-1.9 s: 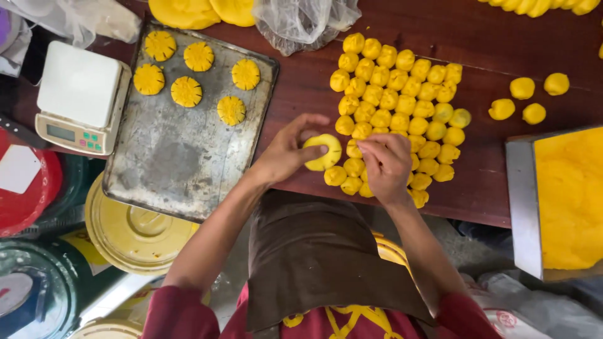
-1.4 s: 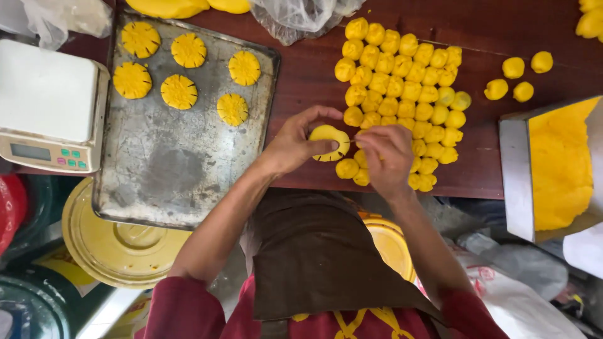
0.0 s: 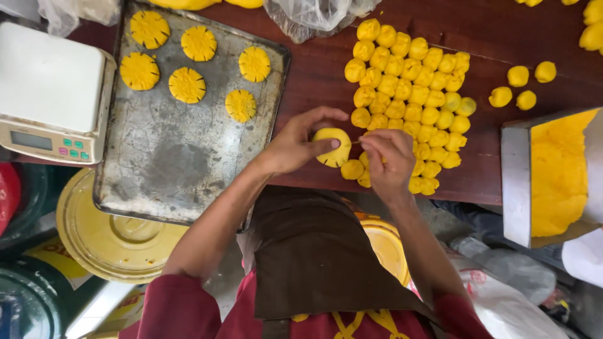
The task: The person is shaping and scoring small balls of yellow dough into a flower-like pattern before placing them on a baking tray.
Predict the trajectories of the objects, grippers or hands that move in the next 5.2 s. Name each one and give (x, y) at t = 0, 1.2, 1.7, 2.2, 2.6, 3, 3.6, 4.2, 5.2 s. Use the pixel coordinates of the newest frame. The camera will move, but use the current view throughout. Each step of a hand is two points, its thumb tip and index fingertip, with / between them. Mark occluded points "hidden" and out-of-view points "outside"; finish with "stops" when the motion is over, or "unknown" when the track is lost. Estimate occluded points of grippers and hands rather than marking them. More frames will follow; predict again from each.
yellow dough piece: (331, 147) (331, 146) (352, 143) (321, 143) (355, 144) (446, 156) (576, 182) (550, 185) (545, 184)
small metal blade: (355, 142) (346, 149) (385, 135) (362, 138) (387, 126) (377, 133) stops
left hand: (339, 143)/(346, 121) (335, 147)/(343, 127) (354, 145)/(357, 127) (327, 139)/(336, 120) (356, 145)/(363, 129) (443, 157)/(448, 136) (500, 162)/(503, 139) (491, 149)/(489, 125) (491, 137)/(493, 108)
right hand: (366, 143)/(364, 139) (361, 152)/(354, 145) (398, 138)/(396, 135) (365, 139)/(362, 133) (396, 139)/(405, 128) (451, 163)/(448, 154) (558, 208)/(564, 200) (533, 199)/(545, 182) (538, 194)/(545, 181)

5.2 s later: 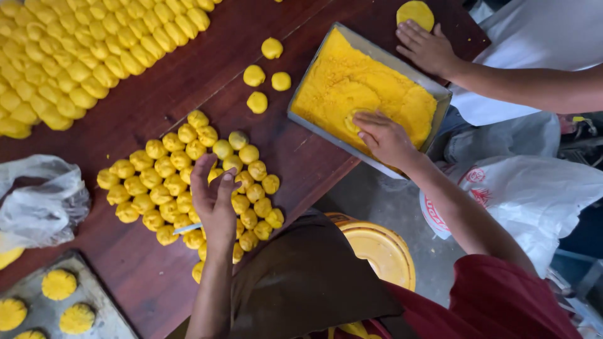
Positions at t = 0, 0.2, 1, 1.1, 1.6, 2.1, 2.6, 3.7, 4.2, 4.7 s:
yellow dough piece: (357, 121) (360, 123) (297, 158) (275, 178) (175, 265) (244, 233) (345, 206) (341, 183) stops
left hand: (227, 176)/(207, 155) (237, 183)/(218, 164) (275, 185)/(262, 164) (268, 188)/(259, 169) (164, 273)/(163, 258) (218, 236)/(222, 219) (370, 155)/(363, 115) (344, 141)/(336, 97) (343, 93)/(344, 82) (336, 107)/(342, 104)
right hand: (360, 133)/(355, 119) (360, 138)/(352, 119) (317, 147)/(301, 144) (290, 169)/(274, 165) (181, 253)/(176, 247) (254, 228)/(251, 221) (354, 206)/(352, 204) (348, 178)/(345, 180) stops

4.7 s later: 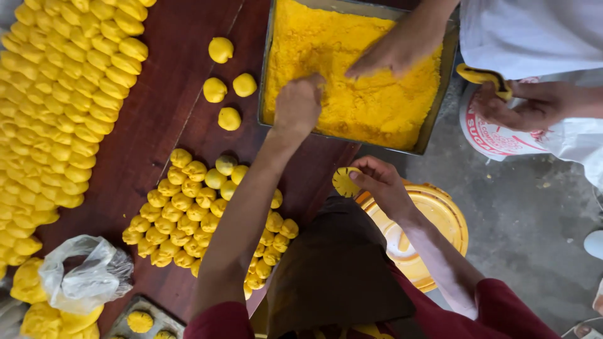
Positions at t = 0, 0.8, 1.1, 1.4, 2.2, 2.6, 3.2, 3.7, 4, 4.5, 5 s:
yellow dough piece: (347, 182) (350, 169) (367, 151) (373, 84) (322, 96) (341, 97) (332, 141) (231, 250) outside outside outside
left hand: (318, 91)/(324, 82) (340, 100)/(355, 81) (298, 88)/(312, 80) (291, 98)/(289, 89) (257, 125)/(259, 115) (288, 135)/(289, 121) (293, 142)/(293, 143) (216, 260)/(215, 243) outside outside outside
right hand: (353, 174)/(350, 173) (360, 160)/(353, 154) (379, 143)/(374, 132) (382, 103)/(379, 78) (328, 115)/(314, 93) (367, 80)/(347, 80) (358, 132)/(333, 122) (229, 243)/(219, 241) outside outside outside

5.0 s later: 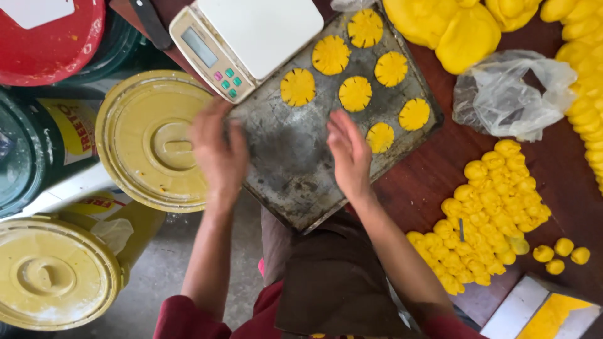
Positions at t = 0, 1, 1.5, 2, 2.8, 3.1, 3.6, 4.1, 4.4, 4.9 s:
yellow dough piece: (452, 208) (452, 208) (452, 208) (453, 210) (401, 205) (404, 202) (401, 197) (404, 203) (406, 206) (410, 200)
left hand: (237, 121)/(232, 102) (297, 100)/(291, 78) (324, 139)/(325, 105) (467, 234)/(486, 229) (399, 213)/(409, 207) (403, 213)/(411, 211) (409, 207)/(413, 203) (355, 198)/(371, 188) (411, 212)/(424, 195) (423, 224)/(433, 221)
right hand: (332, 132)/(339, 109) (322, 106)/(323, 91) (377, 194)/(376, 181) (466, 286)/(465, 279) (414, 223)/(422, 213) (413, 215)/(419, 216) (425, 215)/(427, 215) (383, 169)/(422, 150) (480, 214)/(482, 196) (465, 249)/(479, 248)

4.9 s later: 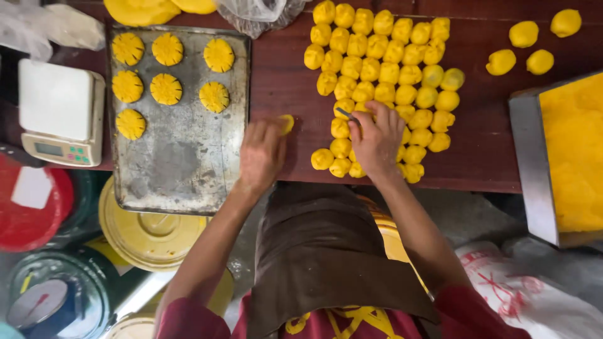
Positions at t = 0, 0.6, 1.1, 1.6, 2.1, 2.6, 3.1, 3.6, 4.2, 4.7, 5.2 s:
small metal blade: (347, 115) (348, 124) (349, 132) (302, 147) (292, 154) (310, 147) (281, 144) (328, 144) (316, 141) stops
yellow dough piece: (282, 124) (275, 128) (283, 129) (274, 141) (277, 143) (296, 138) (268, 135) (287, 140) (270, 143) (292, 148) (281, 136)
left hand: (281, 135)/(281, 127) (303, 163)/(283, 127) (280, 135)/(273, 123) (261, 142)/(265, 122) (272, 146)/(269, 121) (300, 145)/(295, 112) (263, 140)/(267, 103) (284, 144)/(290, 118) (269, 147)/(275, 118) (293, 149)/(300, 131) (274, 138)/(282, 120)
right hand: (351, 125)/(355, 114) (345, 128)/(348, 123) (348, 141)/(352, 138) (298, 151)/(296, 147) (290, 155)/(283, 154) (318, 147)/(314, 146) (279, 146)/(271, 145) (332, 147)/(327, 148) (317, 147)/(307, 145) (316, 149)/(308, 148) (319, 148)/(312, 148)

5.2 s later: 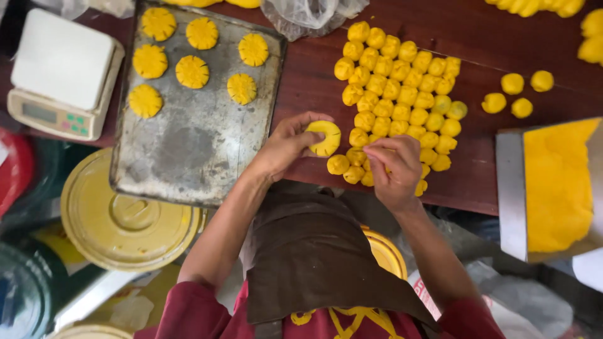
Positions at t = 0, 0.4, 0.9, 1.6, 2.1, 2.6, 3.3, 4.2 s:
small metal blade: (358, 149) (336, 150) (374, 151) (347, 159) (338, 172) (329, 164) (369, 140) hidden
yellow dough piece: (323, 137) (325, 147) (336, 157) (304, 153) (324, 169) (296, 160) (320, 154) (441, 190)
left hand: (324, 137)/(331, 122) (329, 150)/(337, 111) (335, 159)/(345, 143) (310, 160)/(312, 142) (330, 172)/(337, 136) (300, 159)/(309, 145) (325, 160)/(328, 128) (390, 157)/(392, 139)
right hand: (369, 152)/(368, 150) (348, 149)/(346, 147) (386, 155)/(382, 152) (356, 161)/(352, 159) (350, 171)/(347, 169) (343, 167)/(338, 164) (375, 146)/(374, 141) (448, 194)/(448, 183)

